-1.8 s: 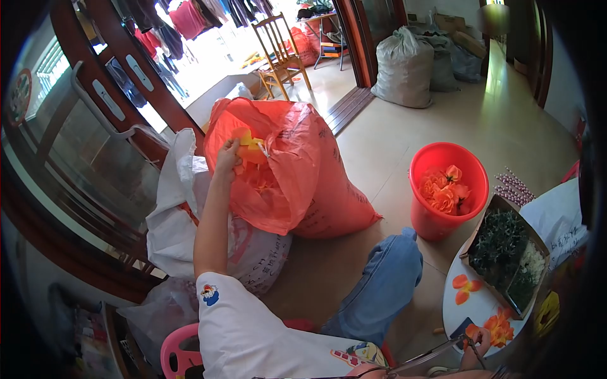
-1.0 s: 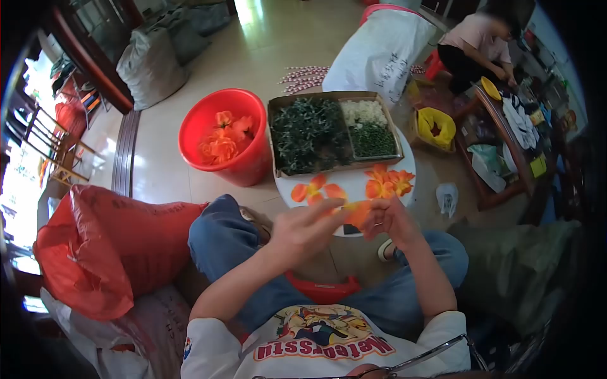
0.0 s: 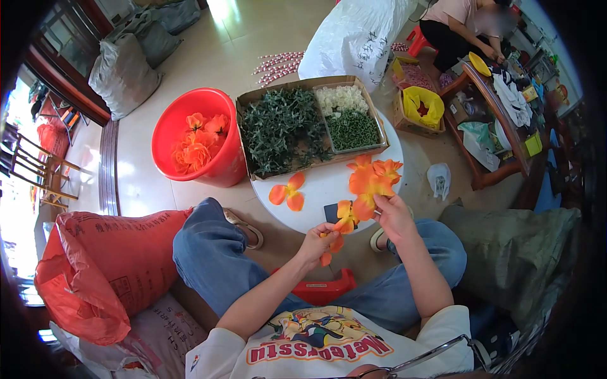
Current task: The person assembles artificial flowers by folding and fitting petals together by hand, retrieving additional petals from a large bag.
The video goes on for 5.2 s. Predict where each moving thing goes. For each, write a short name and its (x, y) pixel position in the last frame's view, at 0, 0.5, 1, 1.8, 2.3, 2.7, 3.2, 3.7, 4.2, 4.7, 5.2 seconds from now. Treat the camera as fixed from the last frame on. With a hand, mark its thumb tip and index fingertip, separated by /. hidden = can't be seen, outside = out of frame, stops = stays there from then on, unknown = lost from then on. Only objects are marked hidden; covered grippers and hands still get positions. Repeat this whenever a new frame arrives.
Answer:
orange-yellow fabric petal layer: (368, 190) (360, 206) (356, 220) (342, 192) (349, 211) (349, 213) (348, 214) stops
orange-yellow fabric petal layer: (331, 246) (314, 243) (317, 238) (312, 229) (316, 233) (316, 233) (311, 245) (310, 247) (314, 245) (297, 240) (329, 251)
left hand: (337, 232)/(338, 230) (329, 215)/(331, 213) (330, 203)/(335, 210) (332, 186)/(340, 181) (336, 206)/(341, 207) (335, 210)/(336, 209) (336, 224)/(336, 225) (335, 228)/(334, 232) (338, 228)/(335, 231) (303, 218)/(307, 212) (325, 253)/(330, 238)
right hand: (376, 194)/(372, 188) (369, 205)/(365, 195) (363, 226)/(359, 213) (371, 195)/(366, 191) (360, 213)/(359, 210) (361, 213)/(356, 209) (358, 206)/(353, 198) (353, 207)/(351, 203) (349, 206)/(352, 208) (374, 201)/(375, 196) (333, 254)/(333, 236)

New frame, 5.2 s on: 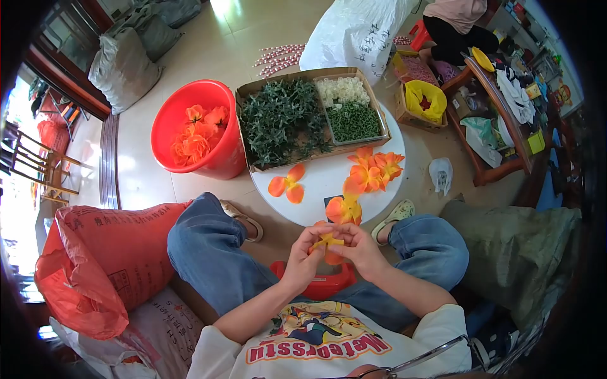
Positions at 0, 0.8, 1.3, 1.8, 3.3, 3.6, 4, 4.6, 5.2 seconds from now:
orange-yellow fabric petal layer: (328, 244) (341, 240) (343, 252) (332, 255) (349, 203) (350, 206) (351, 215) (356, 251) (352, 222)
left hand: (324, 246)/(330, 231) (323, 258)/(329, 252) (321, 268)/(328, 256) (322, 255)/(319, 243) (335, 205)/(331, 189) (335, 201)/(331, 187) (341, 233)/(338, 216) (355, 252)/(365, 237) (339, 214)/(340, 200)
right hand: (332, 248)/(332, 229) (348, 241)/(346, 235) (349, 245)/(347, 231) (338, 260)/(328, 245) (357, 210)/(357, 197) (356, 212)/(356, 197) (368, 208)/(369, 195) (369, 240)/(363, 207) (360, 224)/(361, 222)

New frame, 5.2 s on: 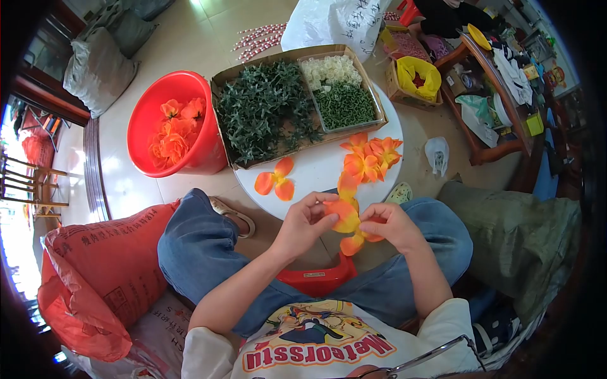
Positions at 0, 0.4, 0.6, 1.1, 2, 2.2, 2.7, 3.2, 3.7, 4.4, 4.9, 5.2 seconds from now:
orange-yellow fabric petal layer: (351, 226) (351, 202) (350, 201) (355, 201) (347, 205) (348, 205) (348, 203) (347, 205) (345, 204) (369, 202) (398, 205) (357, 217)
left hand: (336, 217)/(336, 200) (333, 192)/(327, 179) (332, 195)/(326, 189) (333, 203)/(337, 195) (326, 216)/(323, 206) (329, 218)/(327, 214) (321, 209)/(320, 206) (319, 198)/(320, 189) (335, 194)/(333, 171) (328, 201)/(323, 182) (342, 184)/(340, 188) (340, 184)/(340, 183)
right hand: (359, 227)/(361, 224) (367, 203)/(366, 184) (369, 197)/(369, 176) (364, 197)/(365, 172) (353, 203)/(354, 186) (351, 200)/(352, 183) (353, 203)/(350, 183) (351, 208)/(350, 187) (348, 214)/(348, 199) (378, 207)/(374, 187) (399, 199)/(392, 187) (352, 211)/(349, 203)

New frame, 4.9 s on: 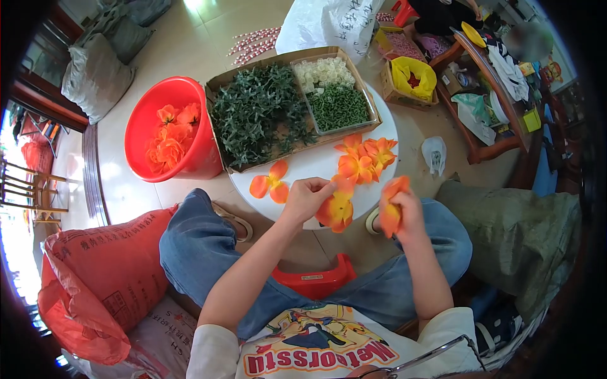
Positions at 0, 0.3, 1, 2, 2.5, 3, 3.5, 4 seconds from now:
orange-yellow fabric petal layer: (393, 206) (352, 218) (380, 217) (398, 219) (347, 248) (340, 238) (340, 202) (346, 205)
left hand: (336, 186)/(334, 189) (333, 186)/(334, 185) (340, 183)/(337, 174) (304, 242)/(301, 234) (322, 260)/(323, 240) (332, 253)/(331, 249) (332, 208)/(329, 203) (338, 214)/(335, 214)
right hand: (393, 199)/(386, 187) (346, 212)/(343, 204) (375, 206)/(369, 200) (398, 216)/(397, 203) (352, 249)/(347, 238) (346, 246)/(345, 244) (345, 201)/(342, 197) (351, 204)/(346, 194)

